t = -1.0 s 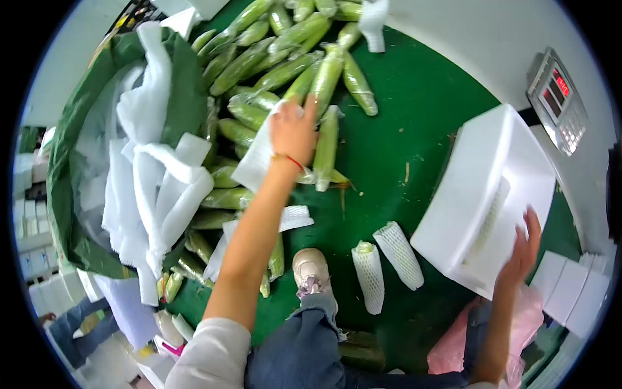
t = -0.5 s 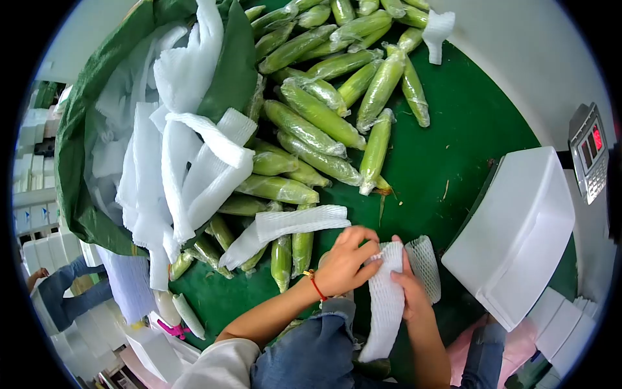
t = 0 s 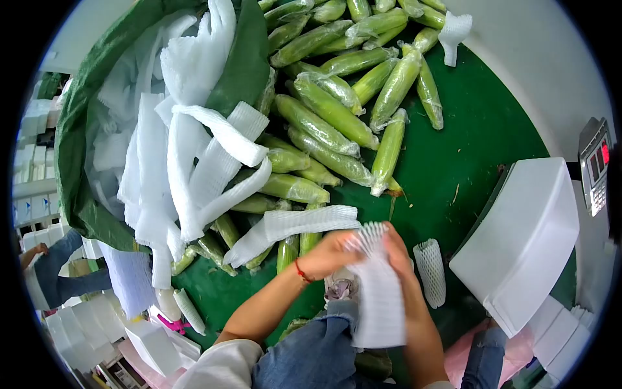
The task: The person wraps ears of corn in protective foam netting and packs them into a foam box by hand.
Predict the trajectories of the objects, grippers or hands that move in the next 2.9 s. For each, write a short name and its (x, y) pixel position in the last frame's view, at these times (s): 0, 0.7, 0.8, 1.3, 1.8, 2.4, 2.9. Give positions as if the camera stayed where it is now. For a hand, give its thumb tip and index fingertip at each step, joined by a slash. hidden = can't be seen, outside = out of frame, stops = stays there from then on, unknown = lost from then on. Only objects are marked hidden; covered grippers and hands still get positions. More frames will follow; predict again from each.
white foam net sleeve: (378, 290) (387, 158) (408, 141) (411, 121) (397, 314) (371, 245) (541, 299)
plastic-wrapped ear of corn: (396, 89) (396, 89) (396, 89) (424, 82) (386, 251) (367, 251) (542, 288)
left hand: (363, 256)/(366, 250) (368, 159)/(373, 148) (383, 132)/(387, 119) (399, 108)/(403, 83) (373, 268)/(393, 240) (354, 214)/(365, 223) (475, 324)/(513, 305)
right hand: (379, 235)/(371, 235) (384, 142)/(385, 130) (397, 121)/(398, 112) (419, 105)/(406, 100) (387, 256)/(400, 239) (392, 222)/(392, 224) (536, 312)/(556, 282)

